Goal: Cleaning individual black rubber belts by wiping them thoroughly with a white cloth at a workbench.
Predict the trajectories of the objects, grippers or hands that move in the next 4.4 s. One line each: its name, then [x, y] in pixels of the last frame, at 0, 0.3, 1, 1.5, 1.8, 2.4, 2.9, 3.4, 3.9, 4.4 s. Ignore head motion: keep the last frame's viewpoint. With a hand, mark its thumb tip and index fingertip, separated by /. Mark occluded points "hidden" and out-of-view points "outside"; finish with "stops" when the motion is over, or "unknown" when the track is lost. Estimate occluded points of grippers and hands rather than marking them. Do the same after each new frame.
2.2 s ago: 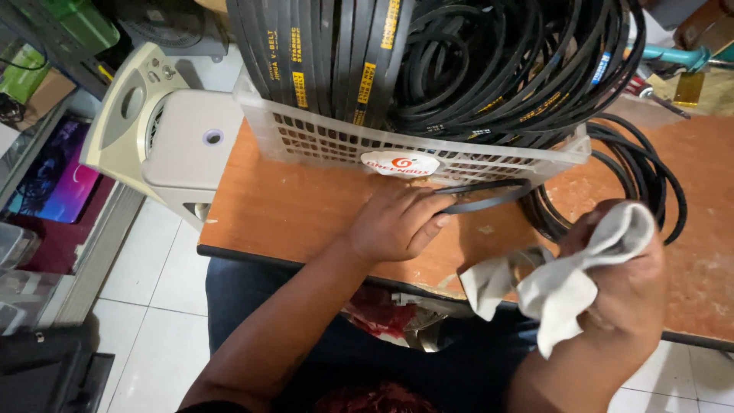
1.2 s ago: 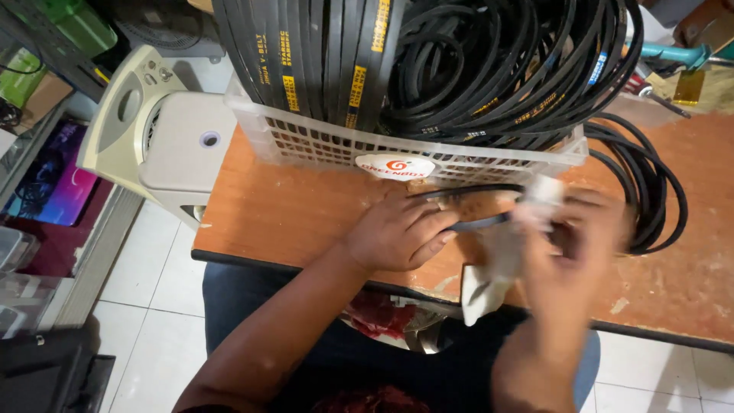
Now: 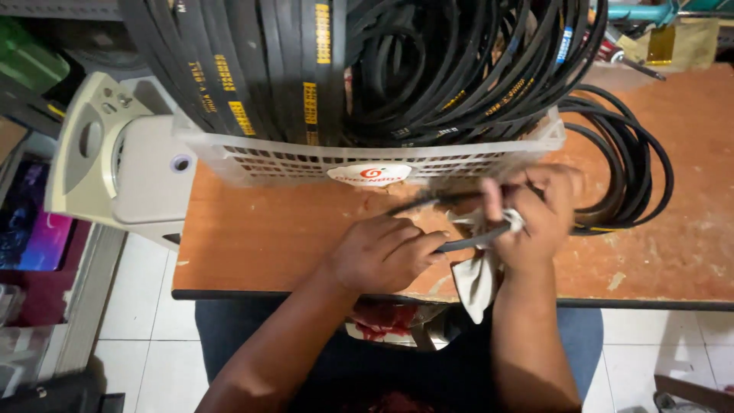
small black rubber belt: [447, 223] [454, 234] [441, 225] [356, 216] [371, 224] [378, 230] [387, 239] [386, 298] [404, 275] [394, 255]
white cloth: [484, 262] [481, 272] [442, 218] [403, 272] [460, 279] [467, 278] [476, 262] [435, 257] [461, 247] [430, 240]
left hand: [437, 257]/[450, 235] [430, 231]/[428, 217] [453, 279]/[413, 189] [380, 223]/[340, 161] [382, 219]/[380, 175] [381, 203]/[403, 203] [396, 225]/[418, 219] [432, 265]/[430, 288] [428, 270]/[442, 268] [404, 250]/[432, 238]
right hand: [481, 182]/[503, 211] [503, 190]/[520, 222] [414, 232]/[455, 201] [371, 275]/[375, 223] [453, 247]/[458, 204] [444, 237]/[454, 211] [509, 220]/[492, 191] [426, 273]/[419, 238] [490, 215]/[462, 210] [435, 221]/[426, 208]

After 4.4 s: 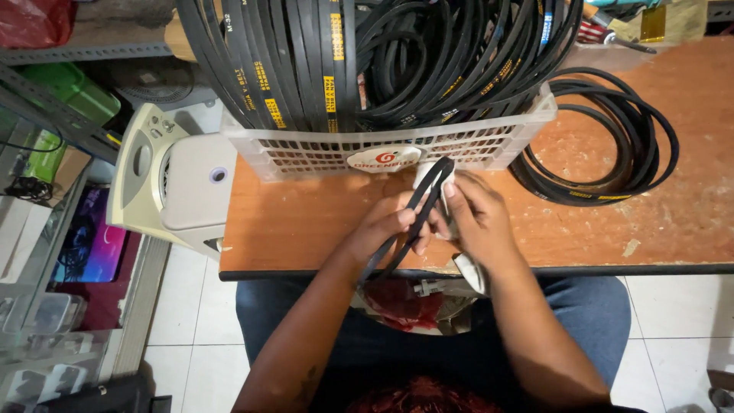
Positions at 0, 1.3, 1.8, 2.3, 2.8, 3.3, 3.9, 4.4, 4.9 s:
small black rubber belt: [409, 220] [404, 220] [408, 217] [402, 209] [407, 209] [407, 209] [428, 217] [446, 249] [385, 219]
white cloth: [442, 206] [458, 224] [482, 218] [426, 192] [425, 205] [473, 198] [461, 219] [492, 250] [465, 216]
left hand: [417, 211]/[443, 204] [401, 213]/[423, 178] [412, 210]/[438, 178] [416, 206]/[421, 159] [420, 209]/[419, 162] [423, 208]/[424, 162] [433, 228]/[431, 168] [441, 275]/[458, 214] [373, 217]/[420, 184]
right hand: [445, 188]/[436, 178] [434, 214]/[440, 200] [475, 197]/[479, 172] [409, 227]/[423, 197] [416, 235]/[422, 222] [485, 187]/[496, 177] [467, 252]/[470, 229] [502, 232]/[487, 225] [512, 189]/[478, 159]

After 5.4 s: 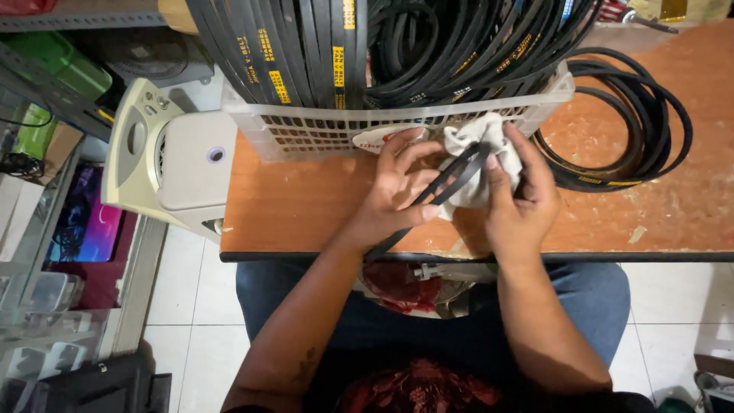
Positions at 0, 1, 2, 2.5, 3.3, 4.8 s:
small black rubber belt: [430, 197] [417, 214] [436, 227] [445, 186] [437, 185] [457, 171]
white cloth: [479, 161] [467, 178] [476, 202] [480, 179] [469, 186] [466, 196]
left hand: [442, 216]/[419, 130] [440, 222]/[436, 150] [445, 231]/[468, 164] [429, 186]/[437, 172] [438, 198]/[442, 180] [439, 210]/[440, 192]
right hand: [491, 163]/[510, 130] [476, 205]/[466, 170] [476, 210]/[487, 189] [467, 190]/[482, 163] [446, 196]/[464, 170] [448, 199]/[454, 180]

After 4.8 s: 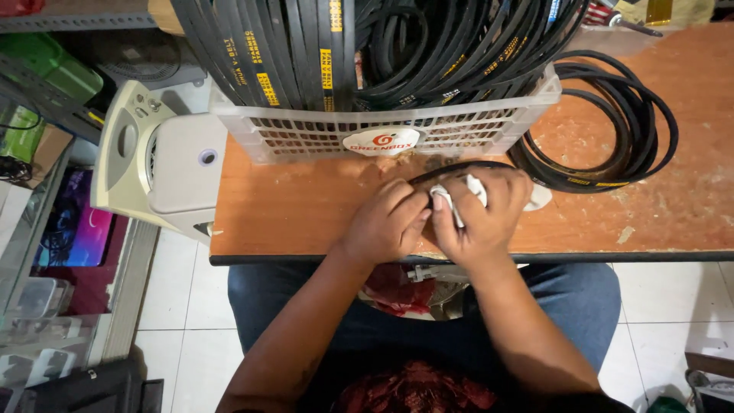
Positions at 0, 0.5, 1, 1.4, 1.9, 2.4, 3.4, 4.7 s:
small black rubber belt: [447, 172] [462, 175] [477, 162] [449, 165] [445, 198] [424, 187] [436, 219] [435, 205]
white cloth: [456, 197] [482, 194] [495, 176] [479, 196] [493, 208] [462, 201] [479, 214] [485, 213]
left hand: [430, 211]/[432, 193] [418, 178]/[425, 164] [469, 166]/[474, 150] [410, 142]/[420, 132] [426, 155]/[436, 144] [365, 127]/[378, 150] [435, 156]/[441, 141] [425, 152]/[426, 141]
right hand: [438, 200]/[444, 181] [535, 156]/[513, 168] [494, 162]/[496, 145] [523, 142]/[509, 141] [479, 172]/[472, 156] [473, 201]/[462, 176] [482, 176]/[458, 184] [463, 176]/[463, 161]

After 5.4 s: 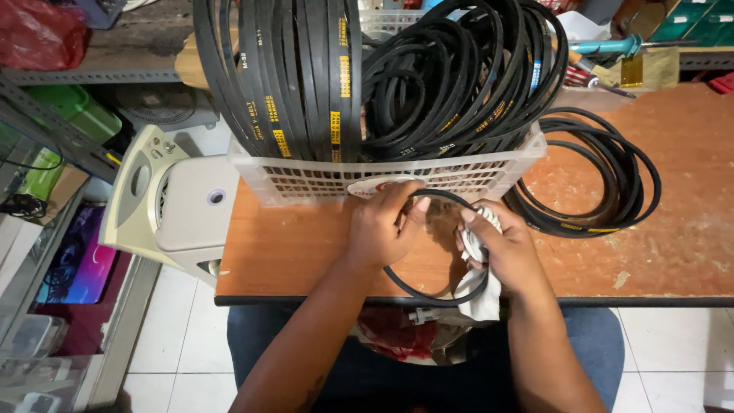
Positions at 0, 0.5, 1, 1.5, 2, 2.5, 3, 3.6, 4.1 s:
small black rubber belt: [434, 247] [442, 259] [432, 259] [442, 249] [458, 249] [452, 258] [536, 291] [522, 312] [551, 302]
white cloth: [478, 262] [483, 268] [478, 259] [492, 267] [500, 226] [496, 224] [557, 238] [535, 258] [569, 253]
left hand: [428, 201]/[425, 186] [440, 219]/[453, 203] [417, 213]/[433, 204] [421, 205]/[419, 194] [437, 215]/[438, 199] [439, 249]/[442, 266] [560, 360]/[547, 384] [526, 305]/[536, 334] [534, 347]/[545, 365]
right hand: [467, 215]/[463, 224] [466, 226]/[468, 241] [450, 239]/[453, 238] [472, 251]/[478, 242] [487, 226]/[495, 206] [487, 213]/[487, 206] [572, 231]/[563, 223] [538, 234]/[524, 223] [575, 222]/[552, 208]

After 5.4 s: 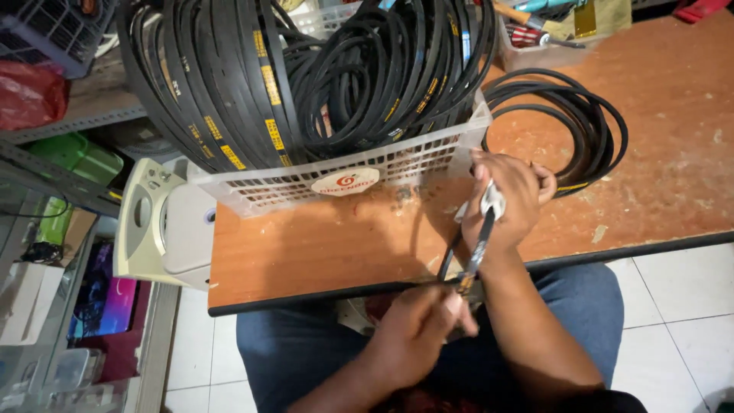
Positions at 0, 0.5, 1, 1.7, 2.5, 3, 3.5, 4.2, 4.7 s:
small black rubber belt: [470, 252] [492, 255] [463, 255] [467, 250] [482, 264] [470, 251] [446, 258] [461, 257] [437, 260]
white cloth: [489, 203] [506, 195] [481, 222] [492, 201] [501, 199] [499, 194] [465, 224] [485, 198] [466, 229]
left hand: [455, 294]/[471, 322] [462, 313]/[464, 345] [460, 295]/[460, 319] [471, 312]/[473, 344] [468, 322]/[478, 344] [454, 296]/[457, 326] [448, 295]/[449, 318] [450, 311]/[458, 323] [449, 308]/[449, 322]
right hand: [486, 163]/[470, 162] [519, 148]/[498, 143] [475, 183]/[463, 177] [507, 180]/[490, 168] [497, 159]/[479, 156] [505, 153]/[490, 149] [464, 187]/[455, 181] [488, 169]/[484, 157] [465, 199]/[459, 189]

